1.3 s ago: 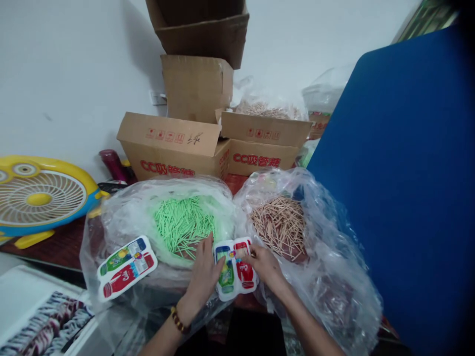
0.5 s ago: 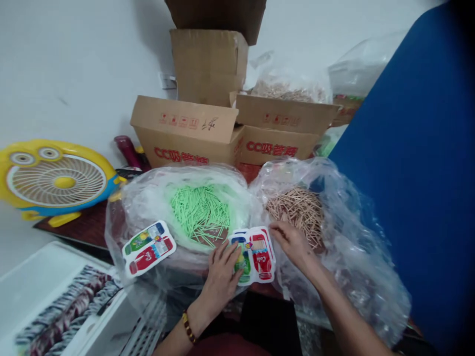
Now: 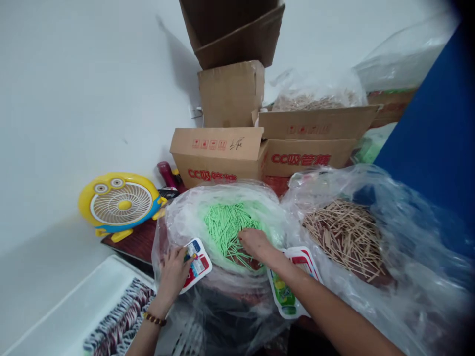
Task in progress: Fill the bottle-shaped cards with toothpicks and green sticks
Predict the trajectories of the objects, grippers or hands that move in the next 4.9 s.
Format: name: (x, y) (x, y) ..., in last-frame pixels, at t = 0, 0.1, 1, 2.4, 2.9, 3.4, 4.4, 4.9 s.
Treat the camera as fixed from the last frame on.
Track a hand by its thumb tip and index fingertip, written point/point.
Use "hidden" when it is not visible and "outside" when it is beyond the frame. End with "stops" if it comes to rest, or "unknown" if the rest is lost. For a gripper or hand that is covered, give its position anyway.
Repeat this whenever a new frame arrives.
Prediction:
bottle-shaped card packet: (193, 264) (193, 263) (188, 263) (182, 259) (196, 271) (219, 295) (231, 301) (232, 299)
left hand: (188, 255)/(188, 247) (187, 253)/(186, 245) (183, 242)/(184, 241) (178, 239)/(175, 242) (191, 251)/(189, 252) (212, 270)/(210, 275) (223, 270)/(221, 280) (228, 268)/(221, 281)
right hand: (244, 238)/(242, 241) (241, 232)/(239, 234) (242, 228)/(235, 229) (231, 242)/(230, 244) (238, 227)/(239, 227) (232, 242)/(231, 246) (239, 235)/(238, 235) (233, 258)/(234, 258)

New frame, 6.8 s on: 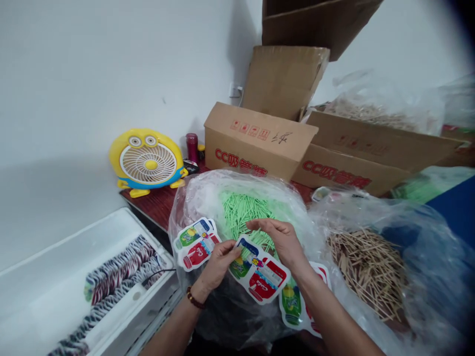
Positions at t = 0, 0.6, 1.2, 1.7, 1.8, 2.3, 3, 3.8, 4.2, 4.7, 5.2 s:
bottle-shaped card packet: (259, 270) (252, 257) (262, 267) (284, 272) (289, 274) (318, 290) (323, 293) (326, 303) (328, 301) (283, 295) (257, 284)
left hand: (242, 249)/(241, 258) (234, 238)/(233, 248) (247, 241)/(249, 246) (279, 266)/(278, 253) (284, 267)/(282, 257) (318, 288)/(311, 273) (324, 290)/(317, 281) (323, 298)/(317, 291) (322, 293)/(313, 293) (273, 281)/(272, 287) (246, 267)/(248, 276)
right hand: (258, 222)/(249, 227) (261, 225)/(253, 219) (268, 247)/(259, 238) (292, 254)/(284, 244) (297, 259)/(291, 255) (327, 272)/(324, 275) (334, 279)/(334, 284) (335, 286)/(329, 285) (366, 271)/(360, 273) (283, 242)/(276, 244) (264, 240)/(256, 238)

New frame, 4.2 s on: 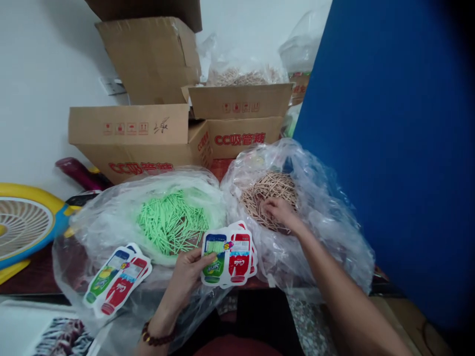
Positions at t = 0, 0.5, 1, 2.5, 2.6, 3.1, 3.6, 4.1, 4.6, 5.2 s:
bottle-shaped card packet: (226, 258) (194, 279) (166, 288) (188, 286) (188, 287) (188, 283) (198, 280) (215, 281) (213, 279) (211, 277)
left hand: (217, 256)/(217, 259) (179, 274)/(185, 278) (148, 282)/(160, 285) (172, 277)/(183, 273) (173, 277)/(184, 273) (179, 277)/(188, 271) (196, 269)/(194, 256) (219, 265)/(217, 267) (216, 264)/(214, 269) (216, 263)/(214, 267)
right hand: (263, 210)/(261, 214) (194, 228)/(192, 233) (188, 234)/(183, 236) (182, 233)/(189, 230) (181, 237)/(187, 235) (175, 254)/(175, 265) (199, 256)/(202, 259) (216, 256)/(226, 260) (259, 210)/(260, 213) (259, 218)/(257, 212)

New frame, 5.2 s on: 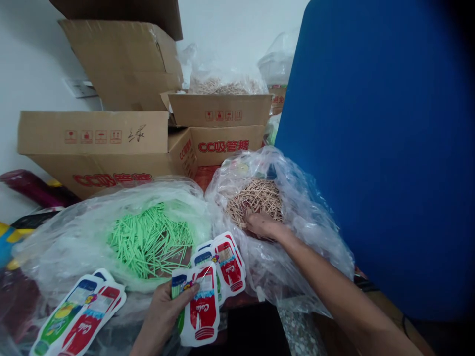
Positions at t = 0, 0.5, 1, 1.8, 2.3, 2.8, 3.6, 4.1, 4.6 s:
bottle-shaped card packet: (197, 303) (199, 305) (195, 308) (200, 310) (209, 306) (241, 279) (253, 262) (251, 238) (244, 231)
bunch of tan toothpicks: hidden hidden (264, 223) (259, 228) (264, 224) (273, 217) (268, 223) (258, 227) (251, 220)
left hand: (202, 284)/(201, 289) (205, 286)/(203, 289) (201, 290)/(201, 291) (204, 290)/(204, 291) (213, 289)/(213, 288) (248, 262)/(248, 263) (256, 250)/(255, 247) (255, 228)/(253, 227) (248, 222)/(246, 223)
right hand: (247, 228)/(246, 221) (254, 234)/(257, 225) (259, 219)/(256, 222) (257, 229)/(255, 223) (260, 223)/(257, 224) (273, 208)/(271, 207) (263, 222)/(259, 222) (257, 208)/(247, 208) (260, 210)/(253, 207)

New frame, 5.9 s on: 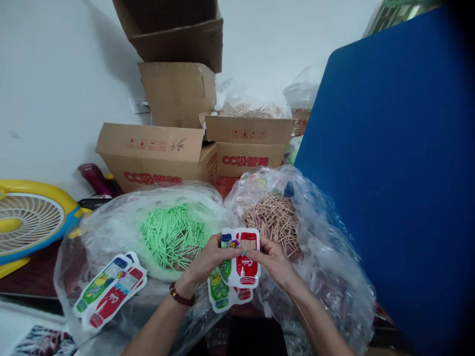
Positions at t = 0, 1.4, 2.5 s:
bottle-shaped card packet: (240, 257) (229, 278) hidden
stack of bottle-shaped card packets: (227, 289) (231, 279) (243, 279)
bunch of tan toothpicks: (249, 244) (237, 264) hidden
left hand: (244, 251)/(242, 246) (215, 286)/(208, 258) (227, 292)/(218, 256)
right hand: (248, 253)/(246, 245) (241, 274)/(242, 270) (245, 293)/(247, 276)

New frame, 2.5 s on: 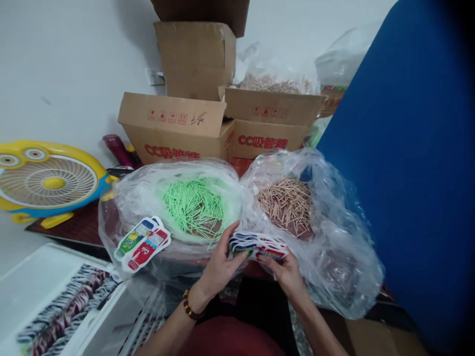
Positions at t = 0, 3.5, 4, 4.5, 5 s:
bottle-shaped card packet: (142, 244) (142, 244) (145, 245) (147, 249) (196, 271)
left hand: (246, 253)/(237, 224) (85, 269)/(92, 270) (139, 228)/(137, 225) (134, 225)/(133, 231) (191, 246)/(187, 257)
right hand: (261, 257)/(262, 244) (219, 275)/(204, 273) (224, 266)/(208, 267) (208, 240)/(201, 238) (199, 242)/(202, 249)

